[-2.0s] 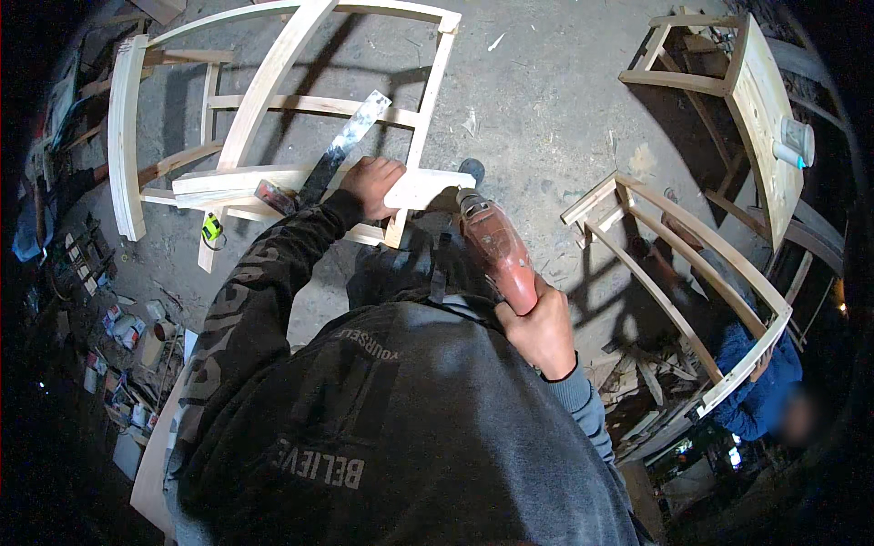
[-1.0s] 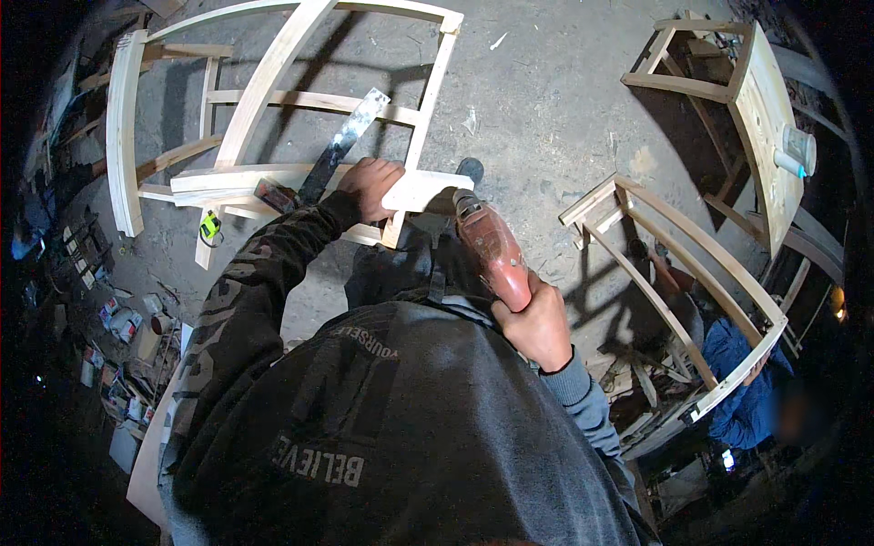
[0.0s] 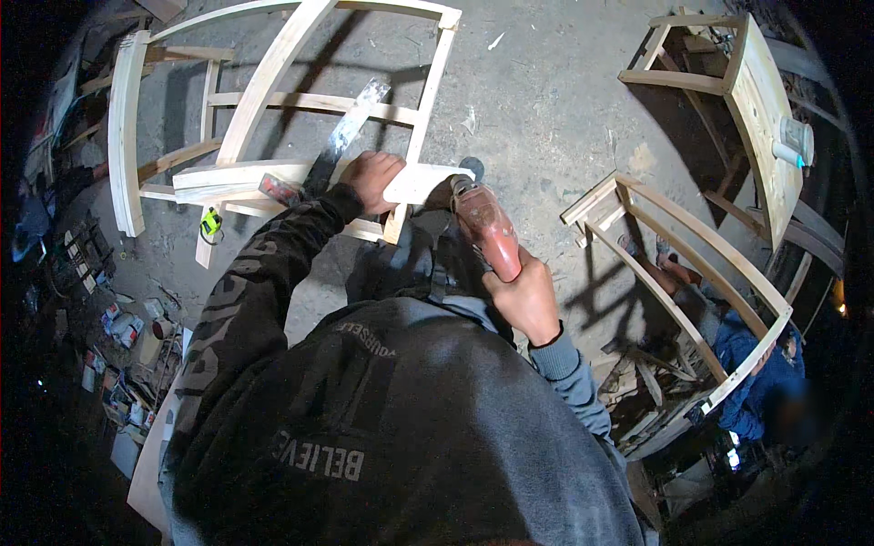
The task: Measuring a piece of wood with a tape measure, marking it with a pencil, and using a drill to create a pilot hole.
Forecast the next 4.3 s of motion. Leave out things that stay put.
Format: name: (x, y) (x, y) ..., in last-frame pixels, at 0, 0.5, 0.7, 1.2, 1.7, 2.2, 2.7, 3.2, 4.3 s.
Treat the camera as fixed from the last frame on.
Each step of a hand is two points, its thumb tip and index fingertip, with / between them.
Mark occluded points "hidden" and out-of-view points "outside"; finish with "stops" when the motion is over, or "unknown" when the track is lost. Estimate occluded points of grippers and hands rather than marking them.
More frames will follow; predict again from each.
red corded electric drill: (488, 229) (523, 272) (498, 269) (485, 262) (506, 245) (489, 243) (483, 241) (479, 234) (466, 211)
right hand: (493, 274)/(503, 256) (530, 338)/(534, 305) (510, 332)/(514, 300) (496, 323)/(503, 295) (519, 303)/(524, 285) (502, 301)/(513, 277) (498, 296)/(508, 274) (494, 286)/(504, 269) (478, 245)/(500, 239)

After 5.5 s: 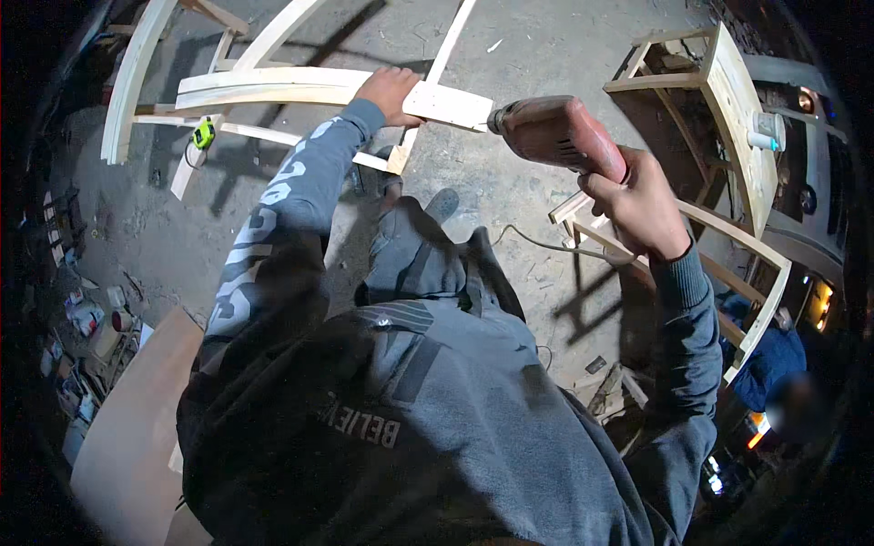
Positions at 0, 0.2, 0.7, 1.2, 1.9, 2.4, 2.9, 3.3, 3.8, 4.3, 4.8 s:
red corded electric drill: (560, 134) (555, 134) (556, 130) (557, 128) (552, 125) (548, 130) (545, 131) (542, 134) (536, 129) (534, 128) (529, 132)
right hand: (586, 183)/(591, 178) (587, 178)/(589, 175) (587, 171)/(591, 173) (588, 167)/(592, 156) (589, 165)/(589, 145) (583, 167)/(585, 145) (577, 169)/(581, 145) (574, 172)/(577, 149) (567, 165)/(573, 143) (566, 163)/(568, 141) (555, 167)/(560, 146)

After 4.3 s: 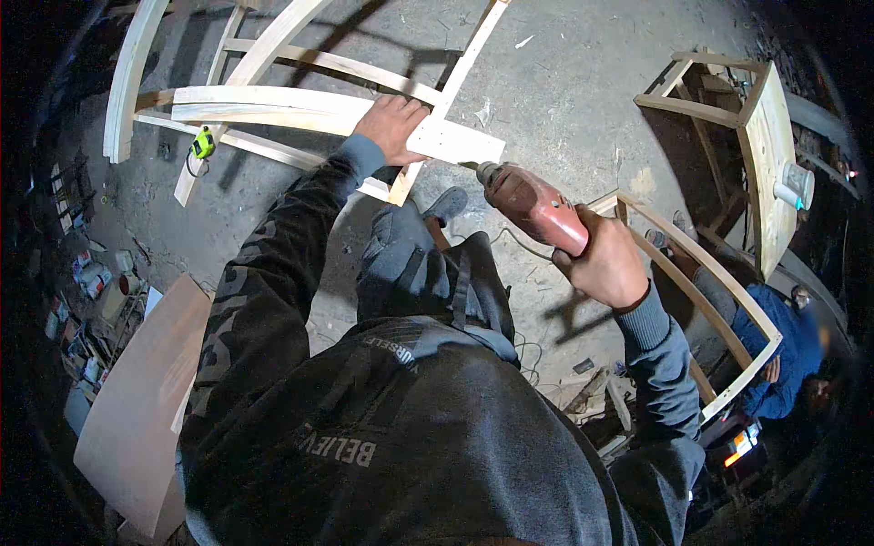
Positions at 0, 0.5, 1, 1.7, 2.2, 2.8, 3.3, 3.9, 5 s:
red corded electric drill: (535, 206) (530, 206) (521, 214) (537, 236) (543, 223) (533, 217) (526, 216) (519, 218) (511, 214)
right hand: (558, 254)/(568, 226) (547, 254)/(559, 226) (538, 260)/(545, 236) (547, 304)/(567, 269) (564, 287)/(570, 271) (558, 277)/(567, 240) (553, 278)/(563, 248) (544, 279)/(553, 245) (536, 271)/(544, 240)

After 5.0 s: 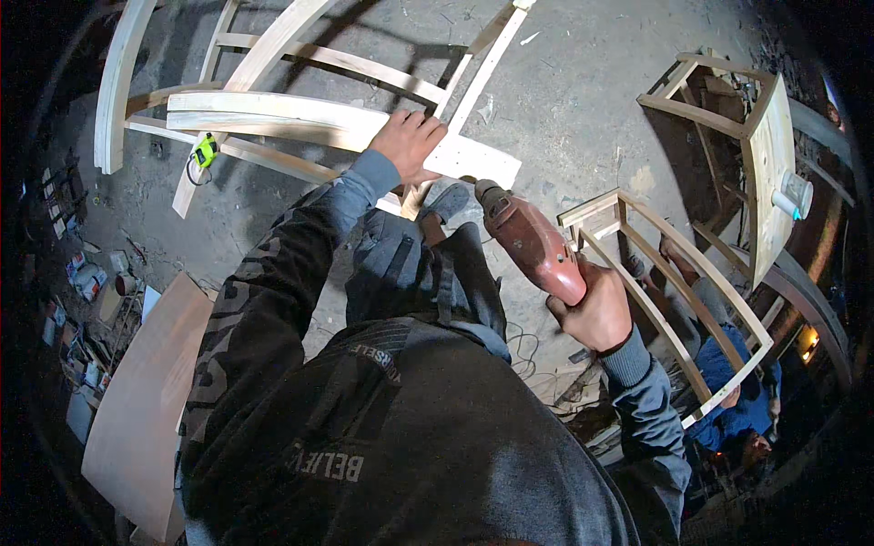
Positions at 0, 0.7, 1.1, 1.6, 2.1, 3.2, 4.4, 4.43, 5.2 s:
red corded electric drill: (533, 243) (529, 239) (521, 233) (518, 236) (515, 237) (545, 278) (525, 265) (525, 266) (563, 329)
right hand: (554, 299)/(562, 269) (547, 292)/(557, 264) (539, 284)/(551, 258) (532, 283)/(541, 258) (520, 285)/(529, 260) (552, 339)/(560, 308) (532, 322)/(537, 302) (532, 322)/(538, 302) (557, 395)/(567, 361)

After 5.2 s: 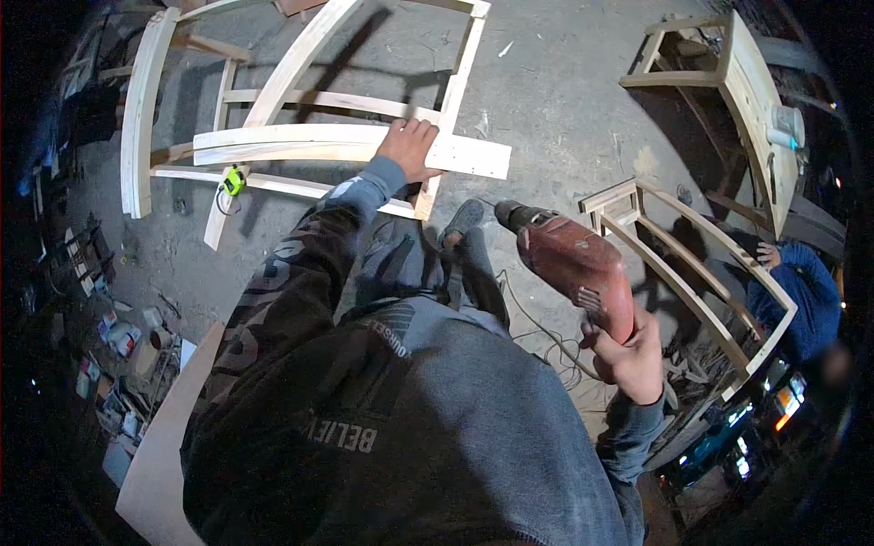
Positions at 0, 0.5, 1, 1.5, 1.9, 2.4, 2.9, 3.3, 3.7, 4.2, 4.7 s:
red corded electric drill: (575, 266) (559, 270) (514, 272) (514, 250) hidden hidden hidden hidden hidden hidden hidden
bundle of curved wooden planks: (352, 143) (355, 145) (347, 157) (345, 167) (345, 167) (312, 151) (285, 156) (203, 216) (140, 258) (102, 243) (85, 203)
left hand: (441, 170)/(433, 132) (384, 163)/(382, 112) (359, 177)/(360, 135) (379, 178)/(372, 169) (349, 194)/(356, 198) (350, 149)/(349, 162) (290, 259)/(296, 242) (124, 466)/(111, 465) (95, 433)/(86, 428) (50, 344)/(46, 334) (141, 265)/(144, 263)
right hand: (586, 334)/(588, 300) (570, 295)/(565, 280) (534, 316)/(533, 319) (540, 301)/(539, 305) (531, 252)/(538, 247) (393, 160)/(405, 130) (390, 172)/(393, 128) (304, 257)/(309, 229) (217, 278)/(214, 250) (148, 253)/(142, 224) (113, 220)/(115, 196)

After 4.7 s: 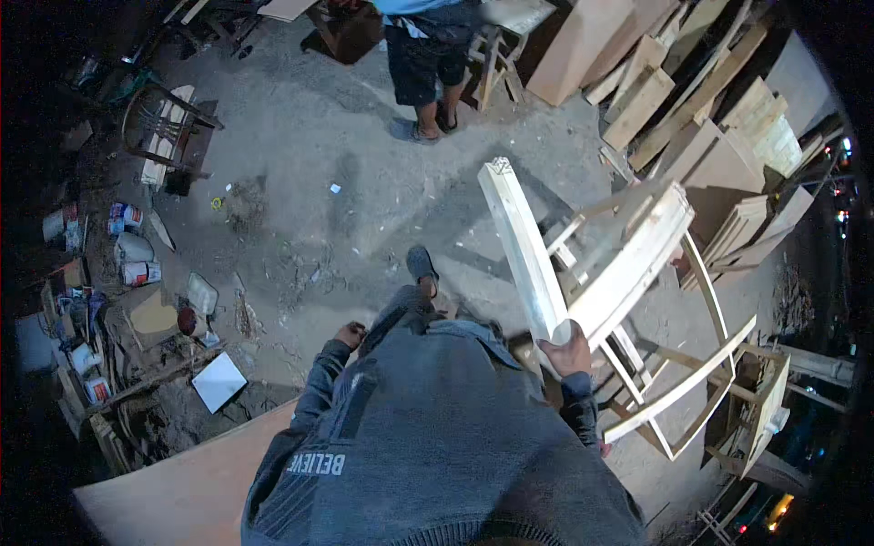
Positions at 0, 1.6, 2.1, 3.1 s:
bundle of curved wooden planks: (530, 259) (655, 344) (686, 302) (663, 316)
left hand: (366, 324)/(363, 320) (393, 181)/(395, 188) (436, 234)/(434, 233) (512, 224)/(511, 229)
right hand: (542, 342)/(570, 321) (569, 388)/(588, 404) (645, 312)/(654, 332) (630, 313)/(642, 329)

